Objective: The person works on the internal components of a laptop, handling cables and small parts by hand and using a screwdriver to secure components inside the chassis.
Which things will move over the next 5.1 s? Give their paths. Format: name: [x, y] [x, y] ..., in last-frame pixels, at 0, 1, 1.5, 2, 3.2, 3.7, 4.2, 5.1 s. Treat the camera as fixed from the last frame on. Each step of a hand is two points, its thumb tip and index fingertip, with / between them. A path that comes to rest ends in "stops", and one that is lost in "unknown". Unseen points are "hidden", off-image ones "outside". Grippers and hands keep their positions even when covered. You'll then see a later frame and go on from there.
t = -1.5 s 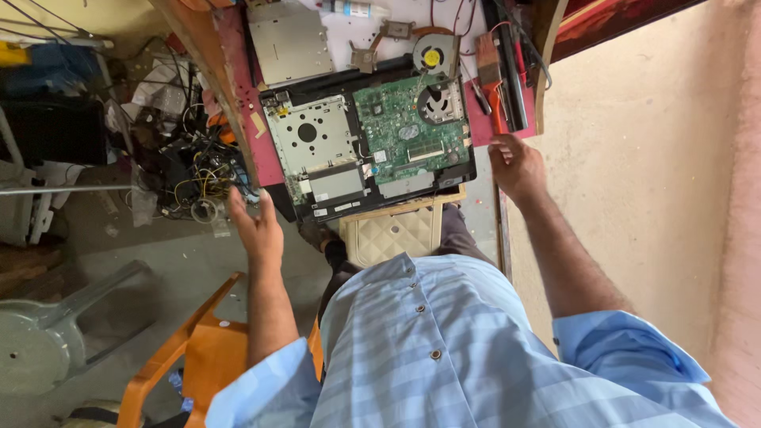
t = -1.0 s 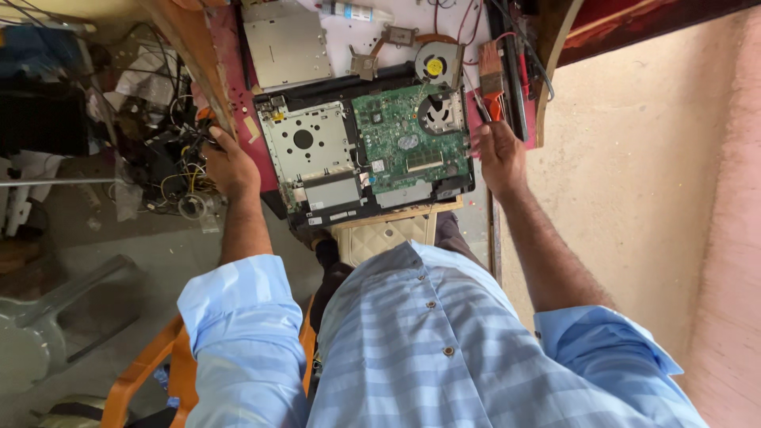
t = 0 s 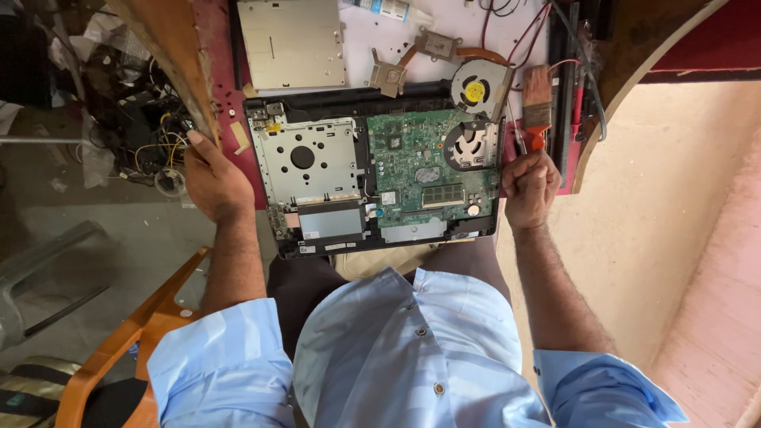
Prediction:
left hand: [194, 132]/[210, 141] [204, 136]/[214, 142] [217, 145]/[216, 143] [215, 148]/[212, 146] [227, 162]/[222, 146] [212, 153]/[209, 147] [214, 150]/[209, 155] [420, 311]/[411, 270]
right hand: [547, 170]/[521, 173] [544, 195]/[525, 186] [551, 181]/[528, 183] [562, 180]/[530, 185] [582, 186]/[538, 188] [473, 275]/[477, 260] [442, 267]/[445, 260] [480, 264]/[473, 263]

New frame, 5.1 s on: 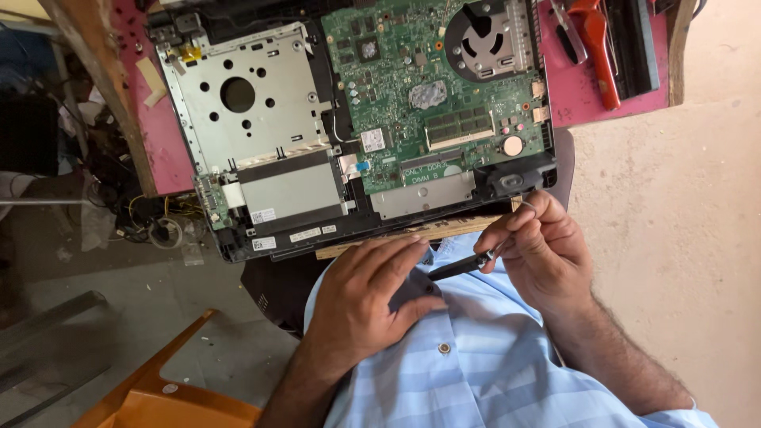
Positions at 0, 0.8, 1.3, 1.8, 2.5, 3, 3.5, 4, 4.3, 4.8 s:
long black laptop speaker bar with wire: [452, 269] [438, 270] [466, 254] [429, 257] [411, 212] [340, 264] [375, 272] [381, 266] [354, 240] [354, 229]
left hand: [446, 310]/[421, 241] [452, 276]/[450, 246] [469, 270]/[476, 241] [400, 275]/[408, 238] [397, 231]/[401, 198] [324, 268]/[336, 245] [349, 273]/[369, 252] [357, 268]/[375, 244] [330, 249]/[337, 224] [338, 249]/[334, 219]
right hand: [532, 223]/[520, 225] [524, 201]/[540, 168] [505, 196]/[507, 179] [507, 193]/[507, 181] [500, 197]/[503, 184] [501, 196]/[502, 179] [497, 198]/[501, 179] [457, 229]/[450, 210] [467, 220]/[466, 210] [513, 193]/[518, 177]

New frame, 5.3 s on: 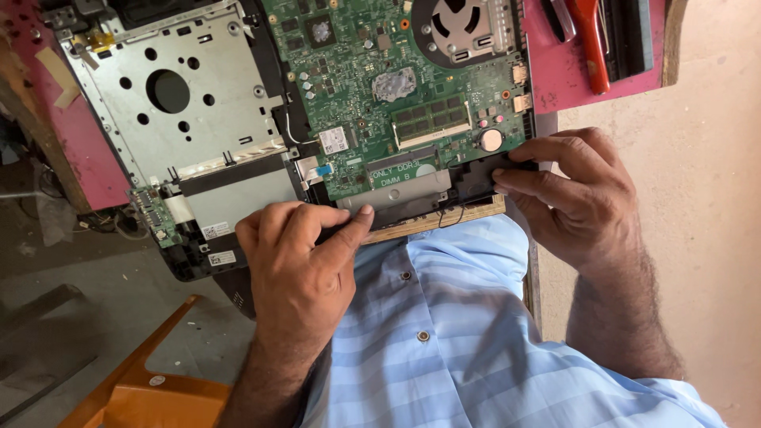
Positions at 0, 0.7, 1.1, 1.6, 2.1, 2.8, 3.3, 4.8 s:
long black laptop speaker bar with wire: [378, 220] [391, 213] [391, 216] [391, 212] [393, 212] [398, 211] [400, 209] [387, 223]
left hand: [362, 228]/[369, 216] [379, 227]/[379, 211] [359, 217]/[371, 197] [374, 218]/[375, 205] [379, 226]/[382, 206] [384, 221]/[391, 200] [388, 221]/[393, 196] [292, 281]/[222, 230]
right hand: [501, 182]/[499, 174] [500, 183]/[502, 174] [496, 185]/[499, 174] [497, 184]/[500, 173] [496, 183]/[500, 173] [496, 181]/[500, 170] [501, 178]/[501, 168] [453, 213]/[460, 198]

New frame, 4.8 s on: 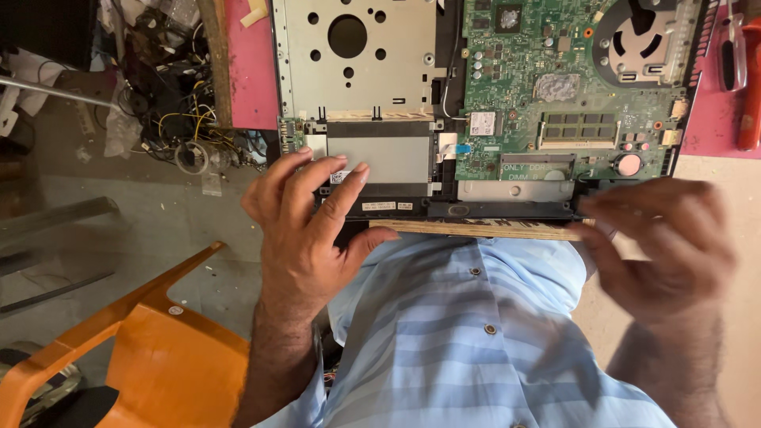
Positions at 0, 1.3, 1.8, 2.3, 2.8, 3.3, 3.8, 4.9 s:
long black laptop speaker bar with wire: [499, 210] [408, 223] [386, 210] [392, 212] [392, 214] [393, 212] [394, 208] [395, 206]
left hand: [402, 238]/[363, 168] [293, 232]/[284, 227] [344, 225]/[323, 212] [338, 222]/[321, 212] [333, 220]/[318, 211] [336, 223]/[323, 214] [308, 232]/[282, 222] [327, 225]/[309, 213]
right hand: [573, 218]/[594, 205] [450, 227]/[448, 223] [449, 229]/[410, 209] [528, 216]/[546, 214] [535, 232]/[547, 211] [462, 234]/[452, 218] [460, 221]/[438, 217] [480, 206]/[468, 203]

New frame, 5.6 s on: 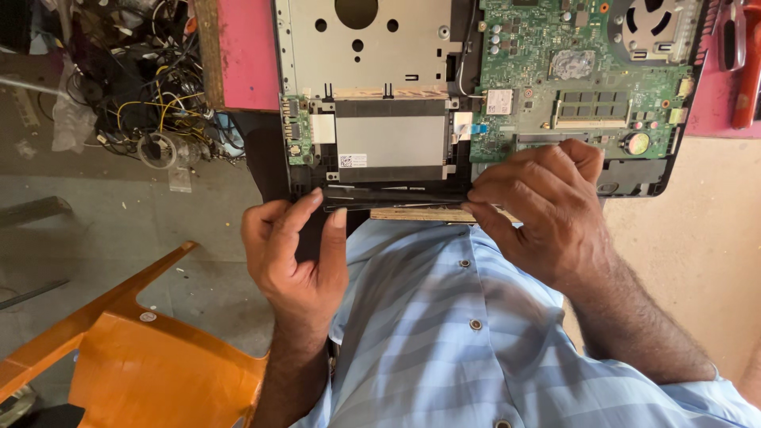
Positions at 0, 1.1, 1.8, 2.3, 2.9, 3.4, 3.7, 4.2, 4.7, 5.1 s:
left hand: [341, 213]/[317, 194] [339, 213]/[319, 204] [351, 215]/[318, 200] [371, 221]/[324, 190] [371, 220]/[327, 190] [365, 219]/[325, 192] [368, 219]/[329, 191] [371, 222]/[332, 193] [370, 220]/[332, 193] [362, 220]/[321, 193]
right hand: [467, 204]/[480, 196] [473, 209]/[475, 204] [467, 208]/[460, 199] [473, 205]/[461, 200] [472, 203]/[463, 197] [467, 206]/[464, 204] [468, 207]/[464, 204] [472, 205]/[468, 205] [478, 203]/[478, 202] [498, 205]/[508, 208]

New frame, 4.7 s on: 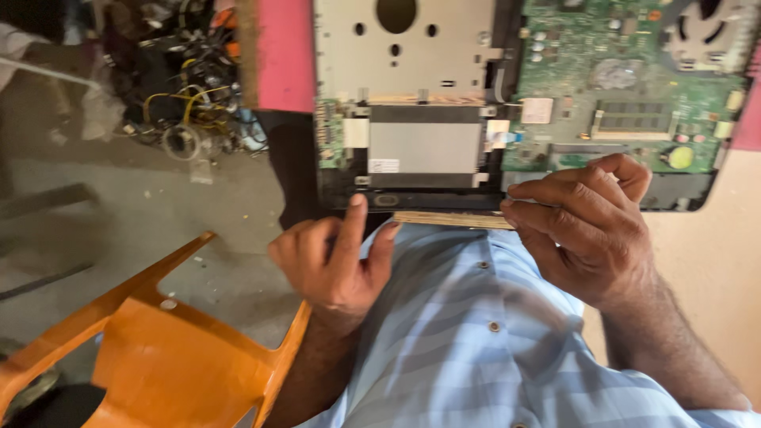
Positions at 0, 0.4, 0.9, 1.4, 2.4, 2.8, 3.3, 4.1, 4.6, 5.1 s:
left hand: [398, 226]/[361, 197] [389, 226]/[350, 198] [379, 228]/[339, 198] [380, 230]/[342, 202] [373, 217]/[343, 199] [381, 215]/[354, 191] [378, 217]/[353, 194] [373, 219]/[345, 195] [379, 248]/[367, 236] [265, 206]/[228, 183]
right hand: [509, 212]/[511, 211] [530, 215]/[542, 219] [506, 219]/[509, 209] [509, 222]/[513, 215] [497, 218]/[509, 209] [498, 214]/[505, 206] [501, 212]/[503, 206] [488, 224]/[500, 203] [510, 221]/[531, 203] outside

